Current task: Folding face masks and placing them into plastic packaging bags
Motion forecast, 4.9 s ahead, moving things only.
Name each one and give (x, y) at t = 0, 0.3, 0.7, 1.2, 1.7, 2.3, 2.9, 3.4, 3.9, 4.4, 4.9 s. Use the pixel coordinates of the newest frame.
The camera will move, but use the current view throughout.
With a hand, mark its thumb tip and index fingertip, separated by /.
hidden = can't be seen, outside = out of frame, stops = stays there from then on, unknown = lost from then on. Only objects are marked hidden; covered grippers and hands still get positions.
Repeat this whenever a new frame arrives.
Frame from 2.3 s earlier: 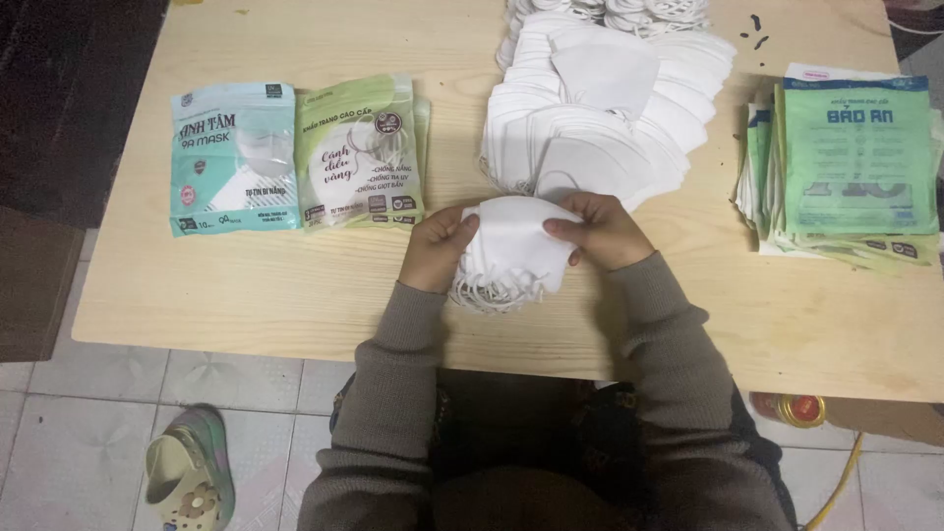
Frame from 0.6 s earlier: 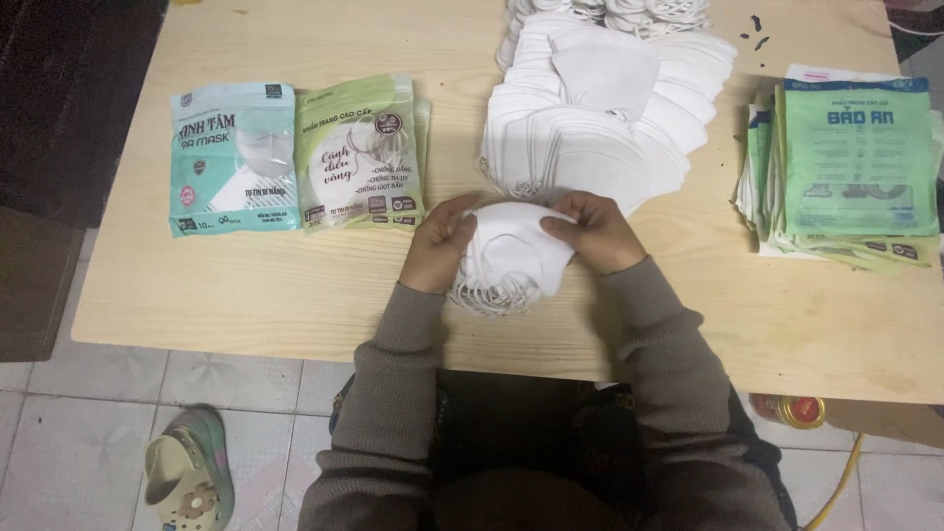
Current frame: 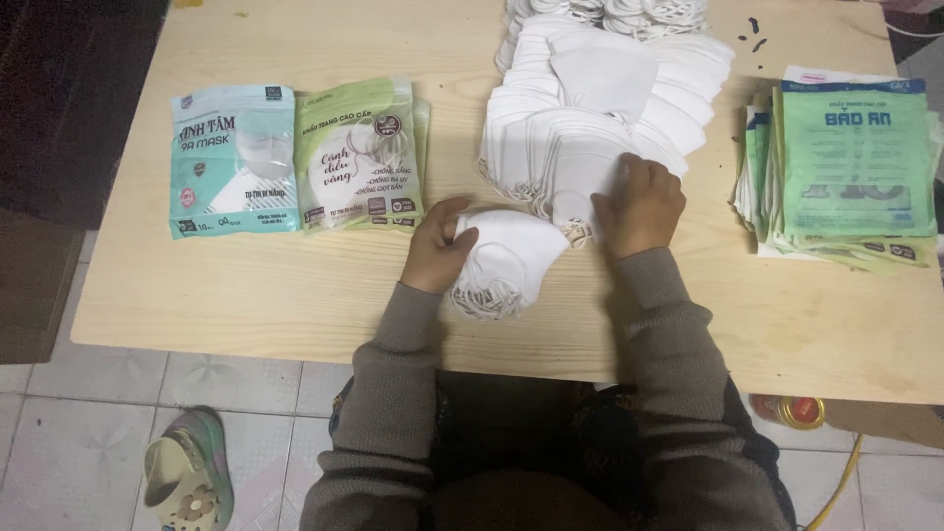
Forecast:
stack of white face masks: (504, 260) (507, 260) (495, 264) (499, 269) (500, 262) (567, 236) (635, 193) stops
stack of white face masks: hidden hidden hidden hidden (411, 184) (435, 192) (514, 248) (512, 247) (516, 257) (516, 254) (500, 246)
white face mask: (587, 189) (581, 192) (575, 203) (511, 258) hidden hidden hidden hidden hidden hidden hidden
white face mask: hidden hidden hidden hidden hidden hidden (591, 198) (601, 193) (523, 256) hidden hidden
left hand: (468, 232)/(462, 206) (473, 233)/(473, 209) (466, 232)/(483, 228) (483, 222)/(488, 219) (366, 202)/(378, 195) (398, 205)/(416, 198) (486, 231)/(497, 224) (481, 226)/(491, 219) (481, 226)/(496, 222) (482, 231)/(493, 224) (468, 223)/(478, 207)
right hand: (598, 199)/(627, 159) (607, 192)/(617, 186) (609, 179)/(616, 169) (521, 224)/(525, 217) (485, 260)/(504, 209) (533, 234)/(552, 186) (589, 192)/(609, 159) (607, 190)/(621, 181) (519, 228)/(519, 232) (549, 210)/(550, 201) (594, 195)/(602, 186)

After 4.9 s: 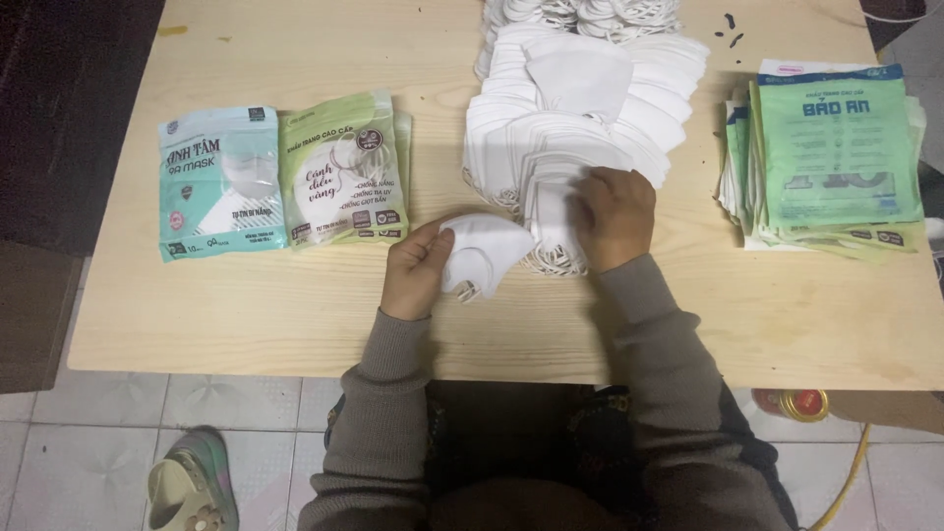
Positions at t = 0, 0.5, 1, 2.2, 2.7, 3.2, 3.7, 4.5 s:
white face mask: (569, 211) (512, 267) (497, 260) hidden hidden hidden hidden hidden
white face mask: hidden hidden hidden hidden hidden (566, 209) (566, 210) (524, 265)
left hand: (450, 232)/(459, 215) (460, 235)/(469, 222) (466, 244)/(475, 234) (454, 232)/(460, 215) (461, 237)/(467, 220) (452, 231)/(453, 212) stops
right hand: (576, 197)/(582, 188) (516, 238)/(521, 224) (505, 231)/(508, 216) (517, 236)/(523, 222) (528, 213)/(532, 203) (586, 209)/(600, 181) (590, 203)/(599, 197) (537, 238)/(543, 208)

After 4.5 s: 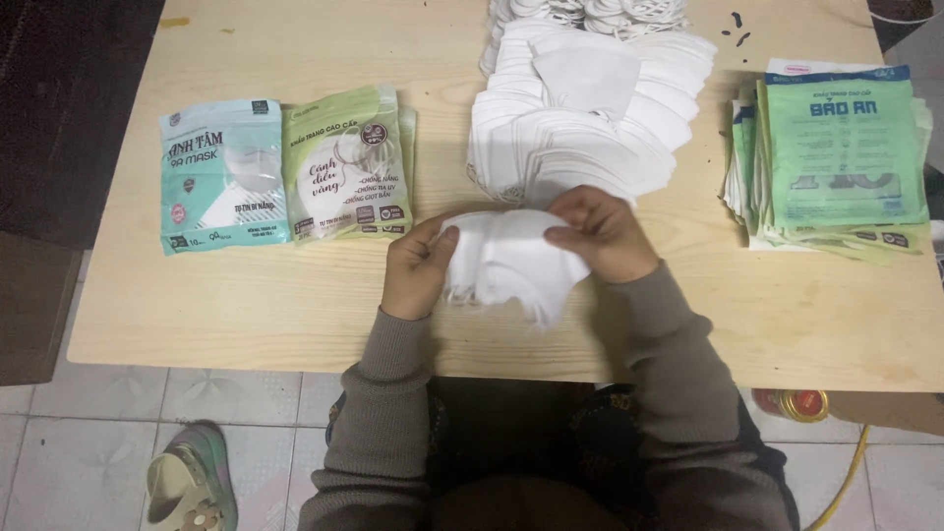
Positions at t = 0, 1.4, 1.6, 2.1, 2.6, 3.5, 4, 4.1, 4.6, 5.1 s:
white face mask: (528, 263) (498, 267) hidden hidden hidden hidden hidden hidden hidden hidden
white face mask: hidden hidden hidden (567, 206) (579, 211) (500, 264) hidden hidden hidden hidden
white face mask: hidden hidden hidden hidden hidden (559, 205) (568, 212) (573, 210) (541, 262) (510, 268)
left hand: (452, 228)/(456, 212) (461, 229)/(471, 218) (484, 243)/(484, 223) (470, 235)/(469, 215) (460, 232)/(457, 198) (461, 242)/(451, 202) (463, 241)/(448, 198) (462, 241)/(449, 200) (460, 243)/(448, 204) (467, 237)/(456, 201)
right hand: (542, 235)/(549, 205) (498, 243)/(512, 231) (497, 242)/(511, 230) (591, 207)/(604, 180) (597, 190)/(607, 180) (558, 198)/(567, 176) (583, 198)/(597, 185) (591, 196)/(606, 183) (561, 256)/(549, 235) (517, 242)/(517, 221)

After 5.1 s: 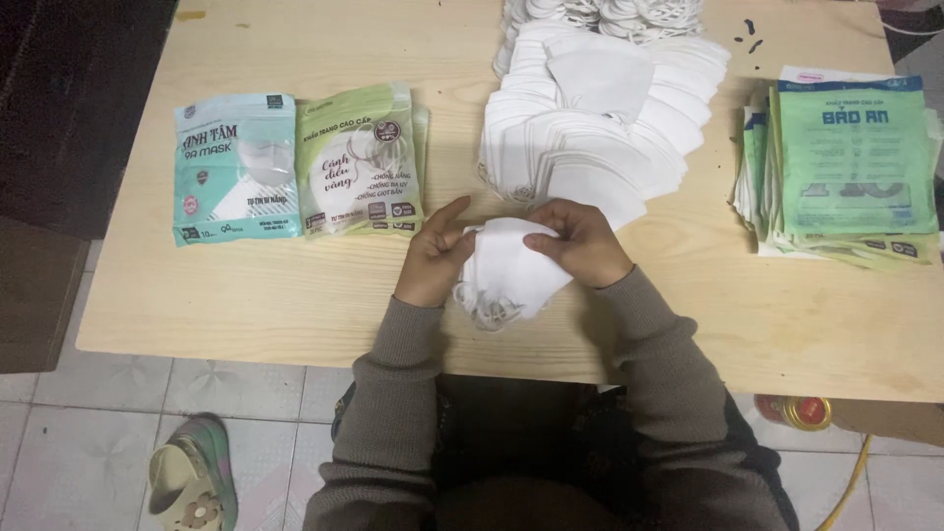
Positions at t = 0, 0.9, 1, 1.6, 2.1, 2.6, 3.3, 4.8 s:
stack of white face masks: (504, 271) (509, 272) (507, 272) (508, 268) (507, 268) (510, 268) (510, 281) (531, 284)
white face mask: hidden hidden hidden (577, 201) (586, 197) (522, 265) hidden hidden
left hand: (476, 235)/(466, 199) (468, 236)/(461, 203) (473, 236)/(464, 198) (476, 249)/(460, 199) (474, 241)/(458, 193) (476, 237)/(465, 200) (484, 254)/(474, 217) (482, 245)/(496, 218)
right hand: (526, 241)/(527, 221) (524, 241)/(525, 227) (517, 238)/(516, 225) (593, 203)/(611, 176) (617, 184)/(630, 179) (534, 244)/(539, 224) (541, 287)/(529, 250) (528, 294)/(536, 272)

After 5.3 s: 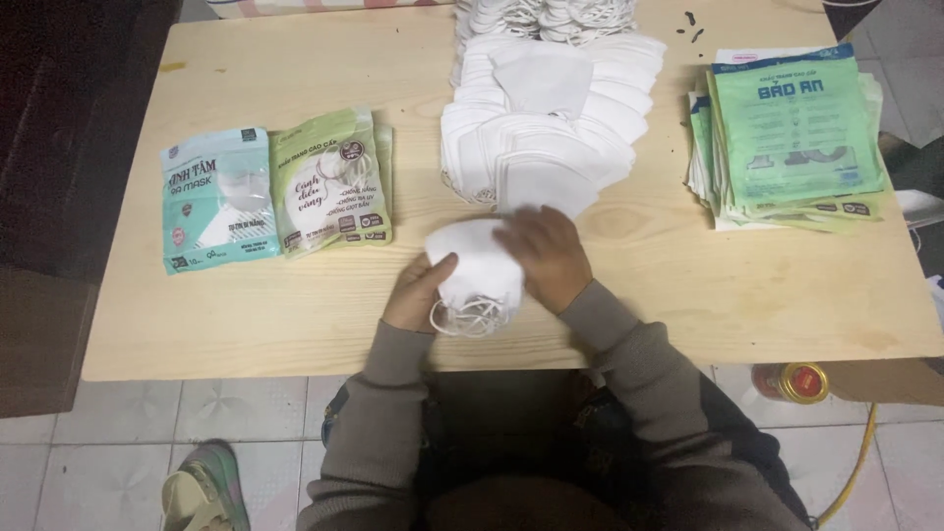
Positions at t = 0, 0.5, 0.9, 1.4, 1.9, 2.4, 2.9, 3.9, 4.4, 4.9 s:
stack of white face masks: (475, 273) (477, 263) (465, 246) (453, 279) (450, 279) (452, 279) stops
left hand: (462, 255)/(466, 243) (477, 255)/(477, 225) (413, 207)/(419, 193) (406, 218)/(443, 230) (412, 215)/(442, 236) (416, 217)/(443, 231) (420, 218)/(444, 224) (420, 211)/(447, 213) stops
right hand: (502, 244)/(490, 231) (482, 257)/(486, 226) (465, 257)/(477, 234) (466, 279)/(462, 259) (469, 269)/(462, 243) (456, 281)/(450, 261) (464, 272)/(458, 256) (468, 260)/(461, 231) (464, 275)/(455, 253) (459, 280)/(455, 250)

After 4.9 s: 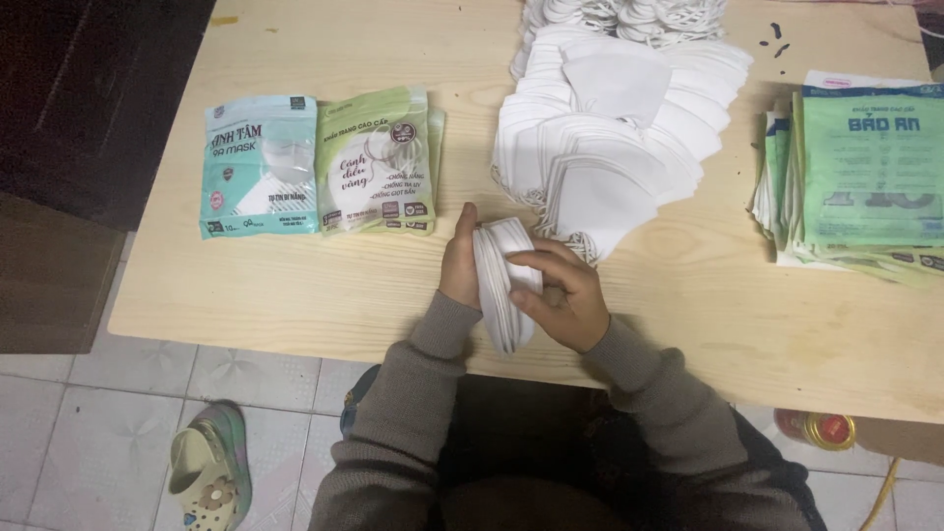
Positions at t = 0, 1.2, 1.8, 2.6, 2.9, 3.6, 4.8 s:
stack of white face masks: (504, 283) (506, 282) (506, 283) (509, 282) (513, 282) (550, 263) (458, 251)
left hand: (469, 212)/(494, 214) (473, 207)/(496, 215) (466, 212)/(486, 221) (475, 212)/(493, 220) (483, 218)/(494, 220) (545, 294)/(536, 265) (484, 290)/(483, 264)
right hand: (512, 290)/(511, 259) (516, 282)/(509, 261) (519, 278)/(507, 260) (518, 279)/(512, 258) (512, 288)/(536, 218) (586, 293)/(596, 236) (802, 229)/(823, 222)

